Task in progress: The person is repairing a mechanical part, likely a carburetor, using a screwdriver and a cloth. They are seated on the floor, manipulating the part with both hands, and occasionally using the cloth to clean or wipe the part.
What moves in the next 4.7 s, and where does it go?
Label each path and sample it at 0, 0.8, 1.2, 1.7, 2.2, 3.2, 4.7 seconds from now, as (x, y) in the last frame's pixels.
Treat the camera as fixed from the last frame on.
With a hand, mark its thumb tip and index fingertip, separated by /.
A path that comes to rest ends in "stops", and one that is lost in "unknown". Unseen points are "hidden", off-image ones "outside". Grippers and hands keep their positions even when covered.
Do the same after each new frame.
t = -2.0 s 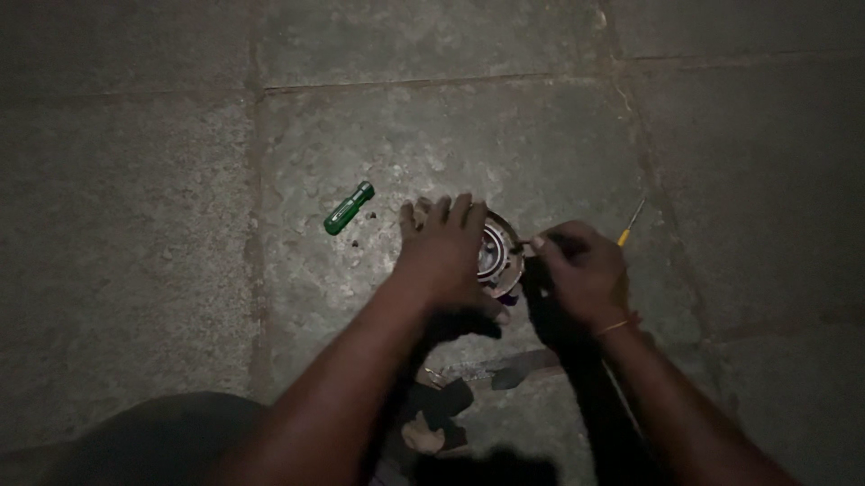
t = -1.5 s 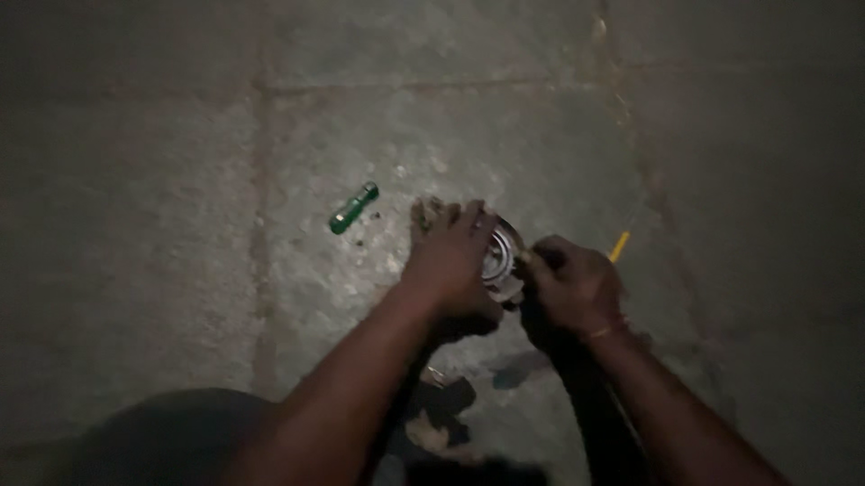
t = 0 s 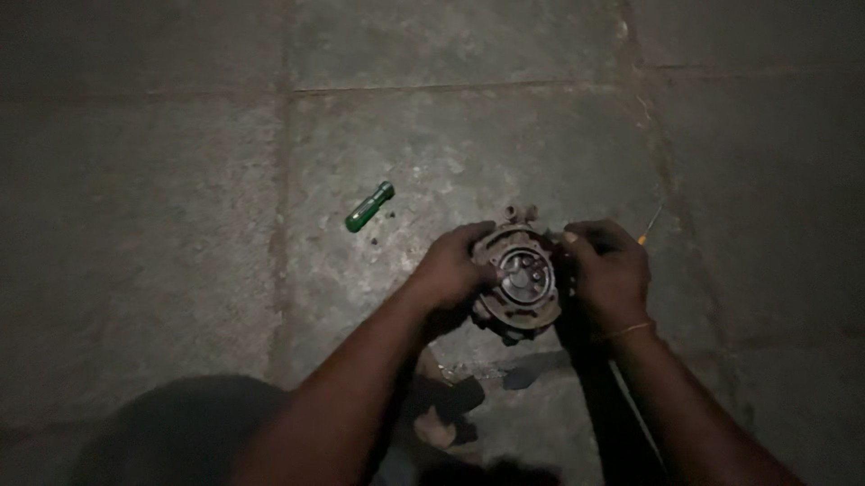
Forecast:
round metal mechanical housing: (519, 279) (513, 269) (494, 265) (484, 258) (486, 258) (485, 264) (482, 264)
thin metal screwdriver shaft: (566, 240) (561, 254) (555, 265) (563, 243) (530, 234) (532, 256) (524, 243)
left hand: (501, 277)/(489, 224) (483, 238)/(459, 201) (468, 226)/(455, 187) (519, 304)/(459, 204) (524, 294)/(465, 203) (515, 308)/(471, 207) (508, 295)/(473, 204)
right hand: (564, 236)/(566, 234) (568, 243)/(566, 248) (555, 261)/(549, 264) (560, 244)/(561, 237) (532, 230)/(536, 237) (539, 265)/(551, 258) (523, 250)/(536, 250)

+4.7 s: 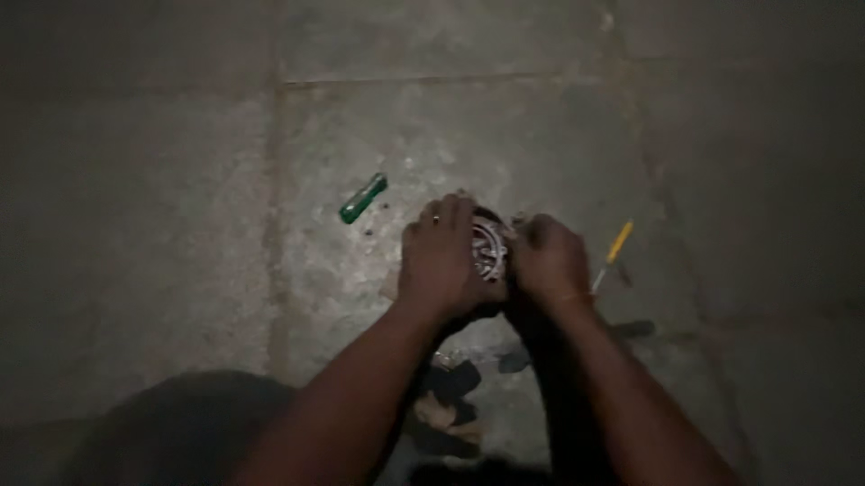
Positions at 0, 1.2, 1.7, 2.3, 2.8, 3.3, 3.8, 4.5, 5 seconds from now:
thin metal screwdriver shaft: (514, 232) (511, 227) (515, 225) (478, 227) hidden hidden hidden hidden (519, 225)
right hand: (514, 240)/(526, 239) (512, 231)/(523, 220) (511, 230)/(525, 222) (505, 271)/(504, 239) (500, 252)/(499, 229) (508, 246)/(511, 226) (503, 239)/(515, 221) (516, 231)/(523, 218) (525, 241)/(533, 229)

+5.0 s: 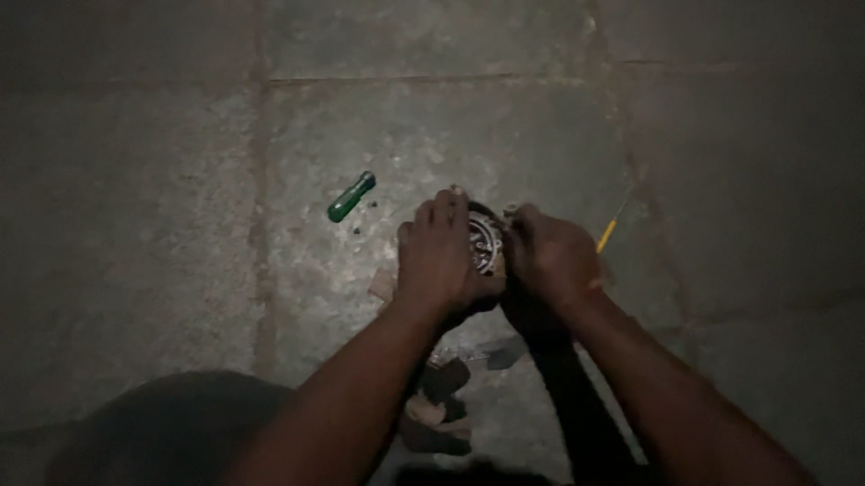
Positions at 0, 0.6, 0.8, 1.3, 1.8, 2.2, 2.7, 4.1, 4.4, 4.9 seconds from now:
round metal mechanical housing: (468, 248) (476, 250) (470, 249) (466, 246) (432, 248) (438, 249) (443, 247) (444, 241) stops
thin metal screwdriver shaft: (506, 224) (522, 262) (513, 230) (516, 255) (511, 214) (495, 237) (481, 230) hidden (486, 232) (483, 229)
left hand: (502, 278)/(456, 191) (508, 286)/(463, 194) (501, 280)/(459, 193) (500, 276)/(443, 185) (459, 295)/(408, 194) (455, 303)/(429, 198) (465, 293)/(435, 194) (465, 291)/(434, 193) (465, 287)/(434, 193) (465, 280)/(432, 192)
right hand: (512, 241)/(520, 228) (521, 262)/(529, 250) (516, 245)/(522, 229) (518, 255)/(526, 248) (508, 223)/(515, 216) (496, 241)/(501, 231) (482, 242)/(490, 231) (484, 238)/(483, 223) (488, 233)/(490, 226) (485, 229)/(487, 214)

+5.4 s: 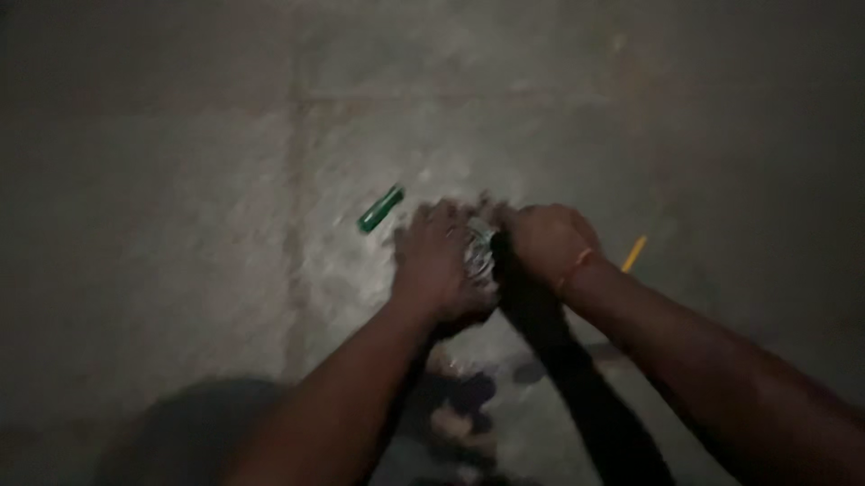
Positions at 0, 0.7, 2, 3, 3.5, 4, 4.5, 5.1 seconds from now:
thin metal screwdriver shaft: hidden hidden hidden (514, 248) (525, 267) hidden hidden (522, 268)
left hand: (492, 294)/(457, 207) (487, 298)/(456, 202) (490, 300)/(457, 205) (493, 293)/(455, 198) (501, 292)/(462, 204) (495, 289)/(463, 204) (507, 284)/(464, 199) (505, 289)/(458, 204)
right hand: (510, 249)/(514, 226) (499, 252)/(507, 238) (500, 254)/(504, 240) (517, 252)/(524, 241) (520, 265)/(532, 258) (510, 271)/(520, 264) (513, 270)/(524, 261) (524, 265)/(531, 258)

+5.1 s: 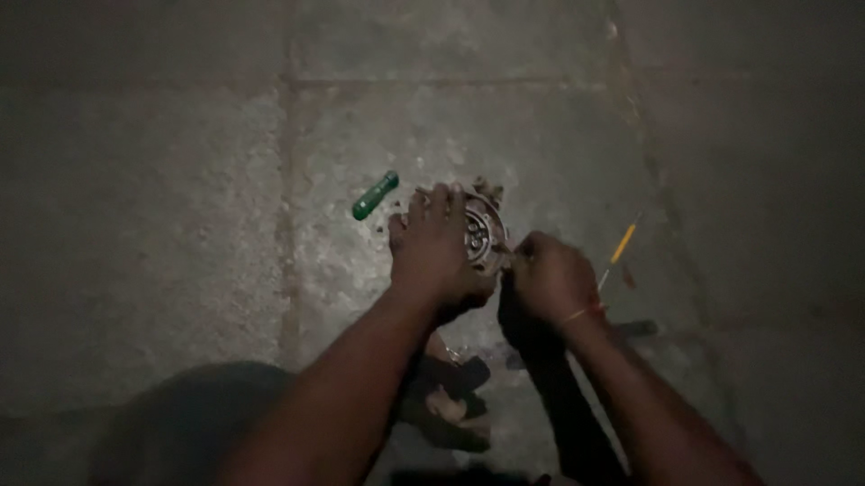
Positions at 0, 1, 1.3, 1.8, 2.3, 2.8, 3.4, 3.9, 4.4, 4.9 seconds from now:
thin metal screwdriver shaft: (514, 255) (519, 242) (530, 239) hidden hidden hidden (518, 237) (521, 241) (524, 245) (527, 249)
left hand: (497, 276)/(451, 191) (490, 285)/(469, 190) (501, 284)/(473, 192) (501, 258)/(476, 189) (508, 264)/(479, 189) (504, 269)/(475, 189) (505, 265)/(474, 193) (499, 275)/(471, 192) (504, 271)/(474, 191) (507, 284)/(472, 192)
right hand: (516, 253)/(523, 245) (521, 244)/(531, 238) (529, 237)/(538, 233) (517, 244)/(524, 235) (517, 250)/(527, 240) (517, 243)/(526, 236) (521, 240)/(528, 232) (520, 243)/(525, 235) (511, 261)/(520, 244) (527, 252)/(536, 245)

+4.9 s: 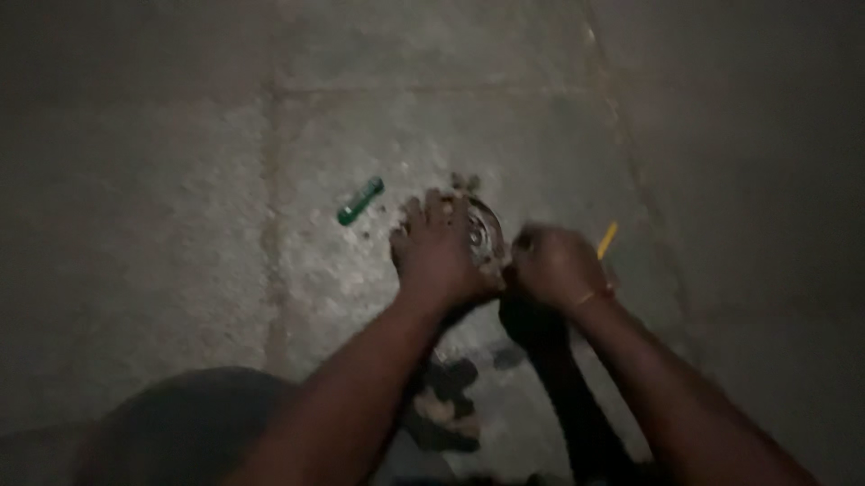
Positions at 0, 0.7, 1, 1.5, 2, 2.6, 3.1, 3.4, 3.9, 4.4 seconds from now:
thin metal screwdriver shaft: (515, 251) (521, 237) (520, 237) (518, 236) (516, 235) (514, 241) (554, 256) (548, 253) (541, 246) (529, 266)
left hand: (495, 286)/(458, 196) (495, 296)/(461, 196) (497, 282)/(465, 197) (496, 291)/(469, 202) (496, 286)/(469, 197) (498, 287)/(467, 199) (486, 231)/(425, 184) (465, 232)/(430, 213) (488, 196)/(456, 172) (489, 196)/(463, 179)
right hand: (515, 253)/(524, 246) (527, 241)/(531, 228) (498, 248)/(505, 228) (512, 233)/(520, 223) (518, 235)/(522, 225) (517, 245)/(523, 237) (560, 262)/(559, 258) (555, 259)/(553, 252) (542, 245)/(548, 240) (524, 263)/(533, 253)

